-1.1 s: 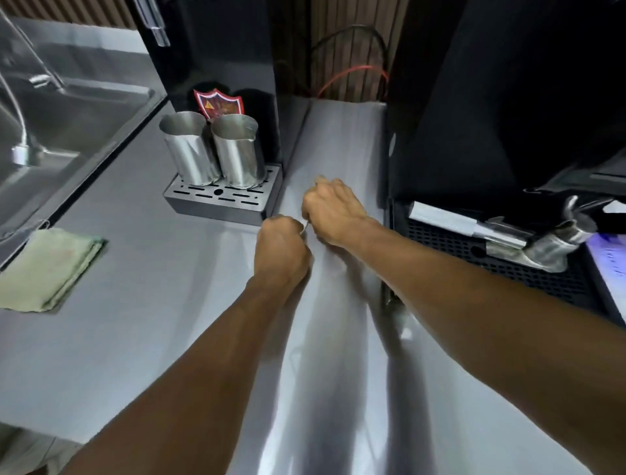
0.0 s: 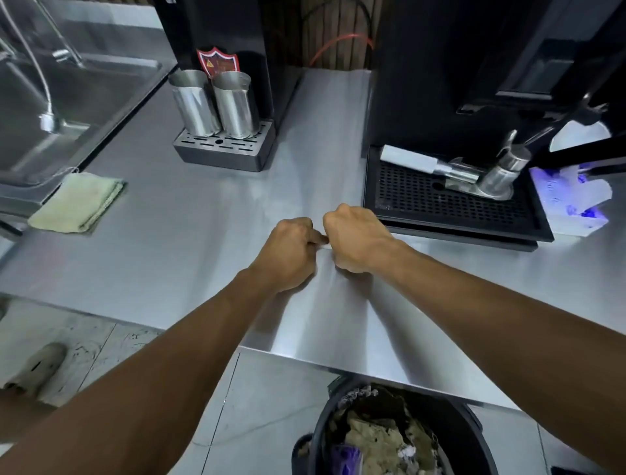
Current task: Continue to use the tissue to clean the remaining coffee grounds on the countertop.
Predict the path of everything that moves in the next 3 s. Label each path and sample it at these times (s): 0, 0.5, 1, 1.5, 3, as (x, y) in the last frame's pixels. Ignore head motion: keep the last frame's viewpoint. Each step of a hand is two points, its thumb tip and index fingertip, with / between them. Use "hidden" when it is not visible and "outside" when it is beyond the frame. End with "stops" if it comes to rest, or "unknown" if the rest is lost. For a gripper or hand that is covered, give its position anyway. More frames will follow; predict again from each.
white tissue: (324, 246) (395, 355) (457, 396) (269, 300) outside
left hand: (307, 243)/(328, 243) (375, 351)/(391, 342) (426, 396)/(446, 387) (250, 313)/(262, 310) (461, 464)/(472, 461)
right hand: (343, 240)/(333, 235) (423, 352)/(429, 368) (501, 394)/(497, 411) (294, 284)/(271, 285) outside/(506, 465)

